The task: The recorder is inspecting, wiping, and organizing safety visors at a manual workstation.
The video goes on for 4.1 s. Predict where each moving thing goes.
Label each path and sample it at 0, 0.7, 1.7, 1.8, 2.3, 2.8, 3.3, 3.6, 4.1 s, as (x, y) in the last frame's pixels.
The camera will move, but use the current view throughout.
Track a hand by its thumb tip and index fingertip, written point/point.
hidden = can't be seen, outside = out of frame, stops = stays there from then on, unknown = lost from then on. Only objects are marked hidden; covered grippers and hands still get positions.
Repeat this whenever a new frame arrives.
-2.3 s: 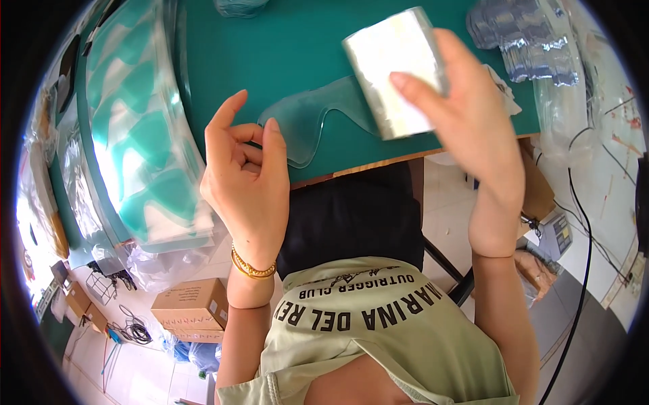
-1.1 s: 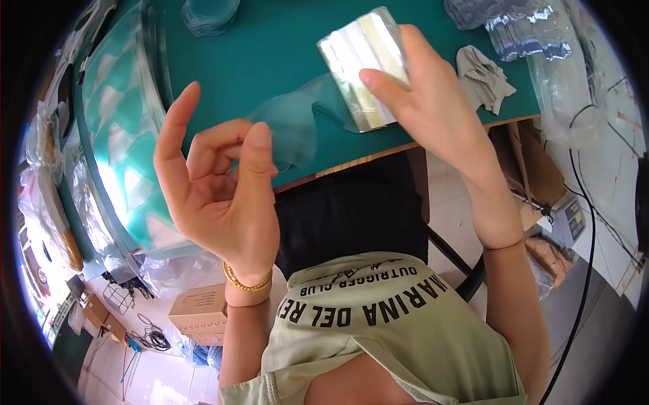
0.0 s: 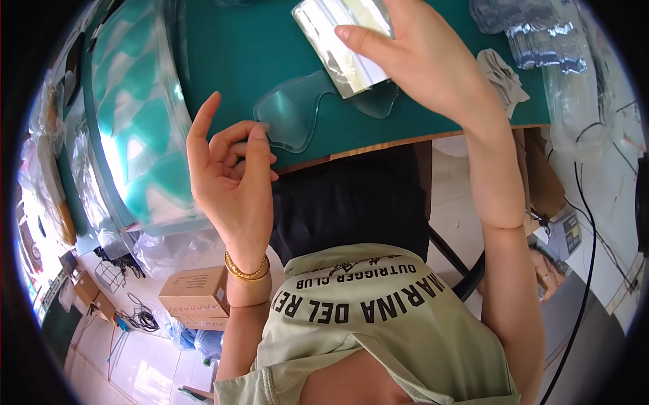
shiny yellow-striped squeegee card: (343, 43) (278, 101) (427, 17) stops
clear visor lens with film: (319, 96) (332, 79) (306, 6) outside stops
clear visor lens: hidden hidden outside (553, 2) (326, 88) (319, 99) (316, 93) (311, 102) (316, 96)
white wiping cloth: (503, 81) (503, 81) (503, 81) (503, 81) (503, 81) (427, 90) (264, 138) (357, 85) (380, 89)
left hand: (259, 129)/(220, 99) (261, 147)/(227, 109) (293, 17)/outside outside (246, 49)/outside (290, 157)/(256, 96) (285, 160)/(256, 106) (285, 162)/(256, 105) (285, 156)/(255, 100)
right hand: (346, 22)/(389, 19) (291, 123)/(311, 88) (571, 27)/(564, 9) unknown

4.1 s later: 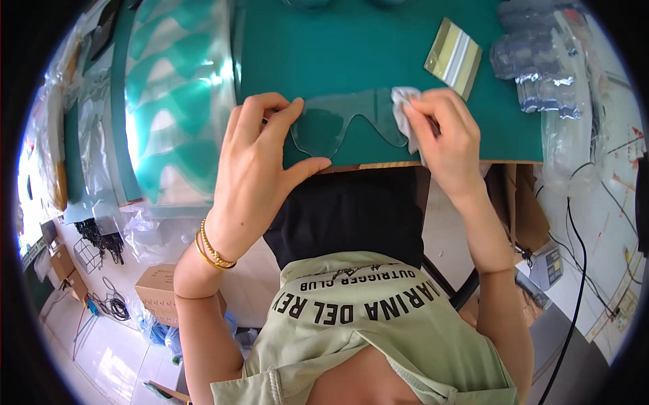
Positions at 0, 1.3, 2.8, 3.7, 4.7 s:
white wiping cloth: (406, 115) (489, 128) stops
translucent visor-shaped film: hidden (183, 192) (295, 197) (269, 249) (337, 243)
left hand: (312, 161)/(296, 104) (156, 213)/(173, 202) (231, 239)/(217, 229) (277, 263)/(261, 252) (278, 273)/(273, 256)
right hand: (411, 108)/(419, 107) (215, 174)/(194, 145) (407, 178)/(413, 177) (307, 251)/(292, 276) (345, 171)/(343, 165)

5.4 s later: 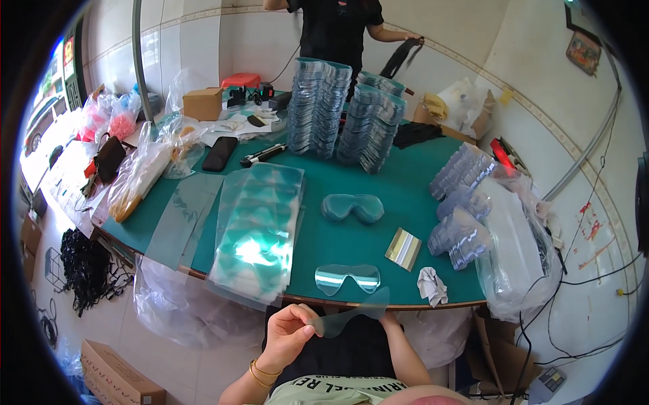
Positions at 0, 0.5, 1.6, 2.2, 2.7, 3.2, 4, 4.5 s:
translucent visor-shaped film: (351, 314) (362, 319) (367, 325) (379, 317) stops
left hand: (313, 328)/(310, 324) (322, 329)/(319, 324) (331, 323)/(322, 322) (348, 319)/(339, 315) (351, 318)/(344, 314) (355, 319)/(348, 316) (359, 311)/(341, 315) (352, 315)/(344, 313)
right hand: (363, 304)/(372, 290) (363, 304)/(375, 292) (421, 322)/(404, 307) (368, 302)/(363, 282) (411, 280)/(413, 272) (363, 299)/(363, 279) (403, 277)/(400, 267) (421, 285)/(416, 283)

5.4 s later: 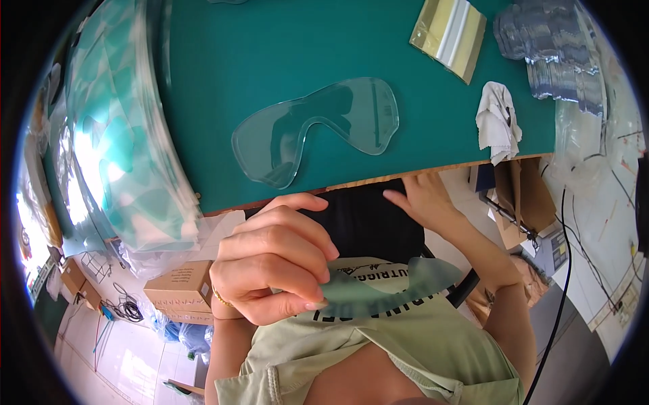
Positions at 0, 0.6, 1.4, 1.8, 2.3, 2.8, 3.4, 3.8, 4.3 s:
translucent visor-shaped film: (396, 294) (379, 309) (372, 309) (361, 312) (369, 318) (357, 331) (363, 322) (381, 321) (349, 243)
left hand: (334, 306)/(318, 295) (332, 322)/(318, 312) (321, 324)/(308, 311) (310, 324)/(298, 311) (307, 329)/(298, 316) (305, 339)/(296, 324) (301, 329)/(290, 319) (313, 332)/(300, 315) (248, 300)/(232, 268)
right hand: (392, 186)/(399, 171) (392, 167)/(402, 103) (327, 206)/(298, 157) (399, 268)/(419, 234) (413, 219)/(413, 195) (322, 198)/(293, 158) (399, 190)/(419, 158) (417, 228)/(430, 231) (441, 221)/(408, 158)

